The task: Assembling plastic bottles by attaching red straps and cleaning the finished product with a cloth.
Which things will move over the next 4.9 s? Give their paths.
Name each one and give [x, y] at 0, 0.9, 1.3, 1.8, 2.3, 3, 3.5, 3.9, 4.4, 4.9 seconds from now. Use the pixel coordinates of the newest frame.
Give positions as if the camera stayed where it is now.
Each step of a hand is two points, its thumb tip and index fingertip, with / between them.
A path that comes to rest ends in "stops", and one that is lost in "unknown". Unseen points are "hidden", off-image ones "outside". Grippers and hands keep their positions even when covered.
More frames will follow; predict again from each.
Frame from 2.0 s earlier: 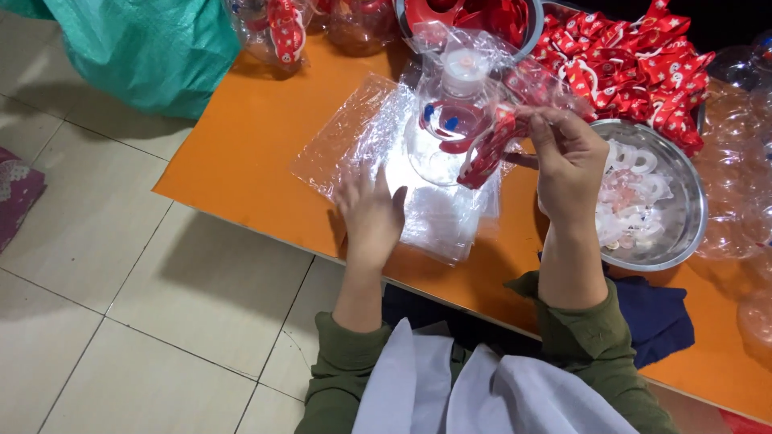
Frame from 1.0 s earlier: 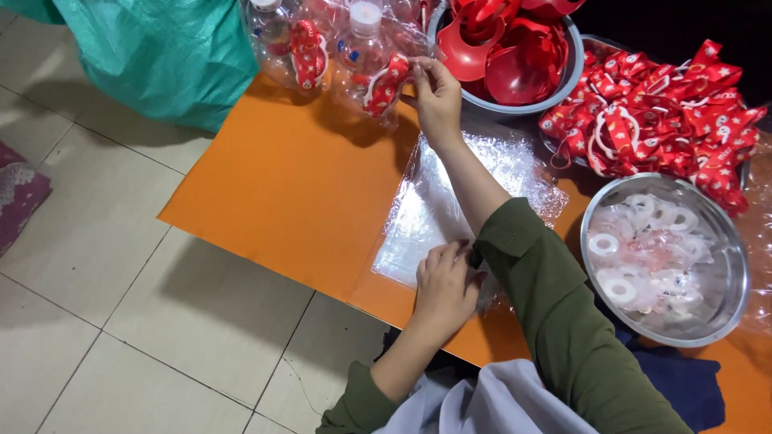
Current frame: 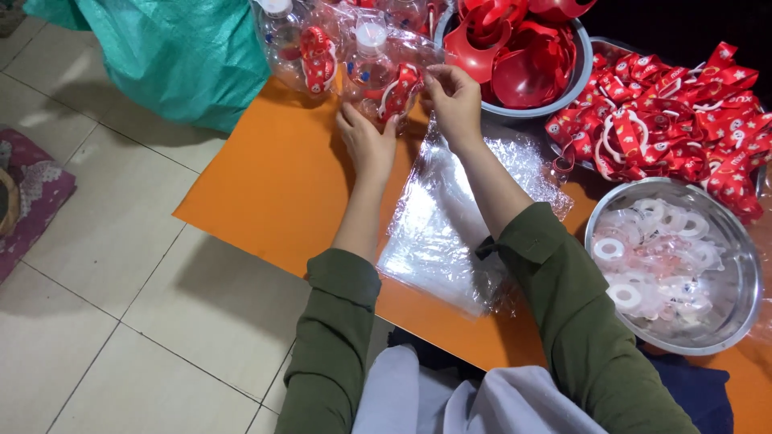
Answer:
bagged bottle with red strap: [376, 82] [371, 66] [375, 70] [360, 47] stops
clear round plastic bottle: hidden hidden hidden outside outside outside outside outside [658, 324] [579, 283]
navy blue cloth: [688, 392] [688, 392] [688, 392] [688, 392] [688, 392] [688, 392] [688, 392] [688, 392] [688, 392] [638, 358]
left hand: [394, 116]/[343, 102] [388, 109]/[348, 96] [393, 111]/[340, 100] [397, 141]/[362, 122] [616, 244]/[616, 194] outside outside outside [654, 336]/[610, 254] [572, 290]/[525, 235]
right hand: [427, 76]/[425, 72] [405, 117]/[410, 87] [399, 123]/[401, 95] [458, 219]/[452, 191] [631, 340]/[622, 285] outside outside outside [681, 399]/[700, 369] [603, 362]/[668, 320]

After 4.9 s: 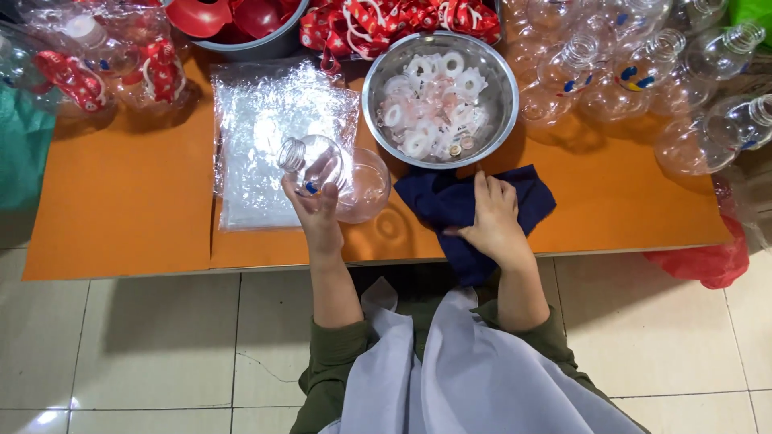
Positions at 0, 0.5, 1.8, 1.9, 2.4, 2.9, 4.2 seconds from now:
clear round plastic bottle: [335, 177] [360, 189] [362, 191] [367, 195] [360, 192] [359, 201] [346, 194]
navy blue cloth: [470, 215] [451, 221] [391, 183] [394, 185] [389, 186] [390, 179] [365, 173]
left hand: [334, 186]/[300, 162] [351, 200]/[325, 156] [349, 200]/[335, 161] [353, 206]/[338, 162] [353, 203]/[335, 164] [326, 210]/[332, 165] [306, 207]/[322, 163]
right hand: [446, 232]/[477, 172] [474, 192]/[467, 195] [398, 182]/[383, 165] [405, 189]/[387, 167] [386, 201]/[387, 205] [407, 196]/[388, 179] [398, 200]/[359, 173]

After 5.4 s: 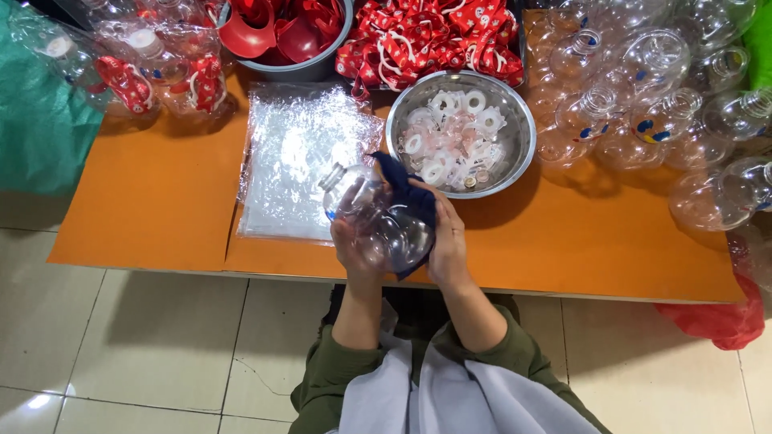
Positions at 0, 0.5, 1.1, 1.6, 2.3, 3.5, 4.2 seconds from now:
clear round plastic bottle: [380, 219] [364, 216] [343, 206] [351, 200] [384, 213] [361, 195] [394, 216]
navy blue cloth: [410, 207] [408, 199] [399, 223] [393, 227] [417, 217] [408, 232] [422, 208]
left hand: [334, 223]/[360, 179] [315, 227]/[339, 187] [299, 231]/[321, 190] [311, 222]/[327, 182] [345, 220]/[364, 181] [332, 203]/[321, 182] [373, 227]/[380, 181]
right hand: [439, 205]/[415, 186] [430, 225]/[430, 185] [402, 256]/[390, 209] [393, 275]/[390, 226] [450, 202]/[421, 187] [414, 219]/[412, 191] [438, 197]/[417, 185]

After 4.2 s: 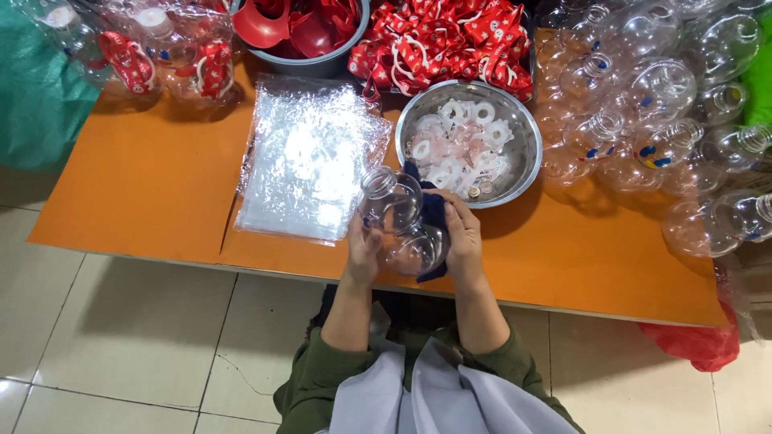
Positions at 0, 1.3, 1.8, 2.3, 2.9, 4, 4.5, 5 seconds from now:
clear round plastic bottle: [402, 223] [428, 225] [421, 216] [396, 202] [392, 205] [410, 205] [403, 229] [396, 213]
navy blue cloth: [431, 217] [455, 213] [455, 215] [414, 220] [426, 213] [457, 204] [433, 224] [417, 198]
left hand: [381, 233]/[389, 187] [397, 238]/[397, 189] [407, 224]/[408, 202] [381, 219]/[369, 206] [361, 209]/[377, 196] [376, 209]/[394, 211] [380, 241]/[393, 202] [387, 247]/[382, 213]
right hand: [448, 207]/[427, 194] [482, 211]/[463, 195] [465, 228]/[465, 210] [406, 248]/[400, 233] [443, 210]/[433, 186] [469, 220]/[479, 190] [443, 216]/[426, 208] [415, 242]/[400, 212]

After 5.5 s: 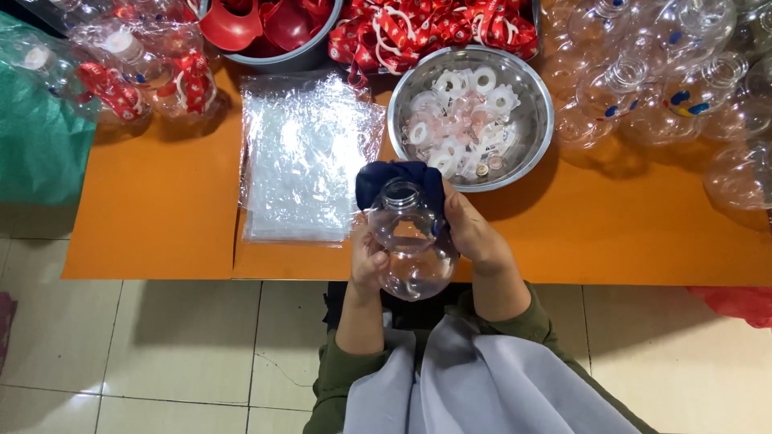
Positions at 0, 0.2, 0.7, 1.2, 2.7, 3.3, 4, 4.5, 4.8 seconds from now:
clear round plastic bottle: [410, 241] [401, 231] [343, 209] [374, 194] [388, 198] [378, 193] stops
navy blue cloth: [401, 187] [407, 185] [392, 210] [396, 204] [466, 218] [454, 220] stops
red plastic bottle holder: [287, 28] [287, 28] [287, 28] [287, 28] [287, 28] [287, 28] [287, 28] [282, 25] [274, 16]
left hand: [389, 254]/[400, 210] [382, 245]/[395, 203] [322, 232]/[330, 195] [380, 209]/[365, 201] [414, 221]/[359, 186] [323, 149]/[289, 129] [311, 61]/[297, 48] [305, 56]/[293, 43] [281, 45]/[281, 29]
right hand: [445, 200]/[393, 168] [448, 194]/[408, 171] [409, 233]/[394, 186] [400, 237]/[381, 213] [436, 233]/[430, 209] [426, 152]/[425, 140] [323, 54]/[306, 41] [320, 50]/[311, 40] [295, 26]/[290, 22]

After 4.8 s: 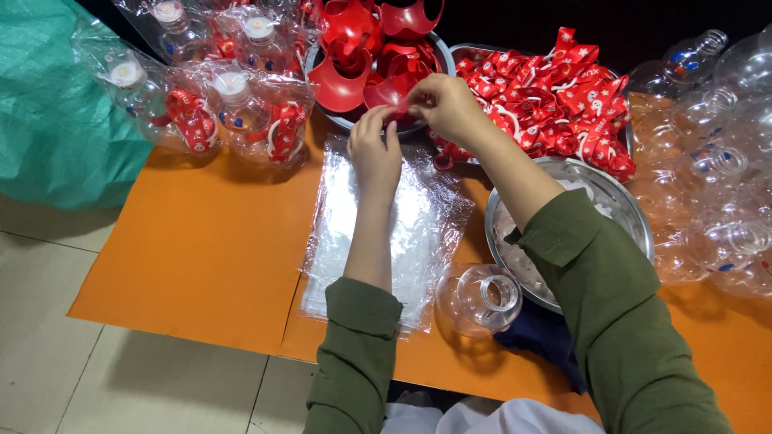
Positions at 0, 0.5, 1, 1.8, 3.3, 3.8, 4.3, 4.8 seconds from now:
navy blue cloth: [542, 340] [542, 340] [542, 340] [542, 340] [575, 429] [541, 413] outside outside
red plastic bottle holder: [392, 96] [403, 87] [407, 100] outside [524, 425] outside outside outside
left hand: [392, 125]/[397, 110] [392, 109]/[371, 81] [383, 103]/[362, 72] [464, 392]/[540, 361] outside/[501, 359] outside/[518, 375] outside/[501, 393] outside/[512, 369]
right hand: [409, 110]/[406, 105] [431, 77]/[424, 72] [447, 90]/[440, 86] outside outside outside outside outside

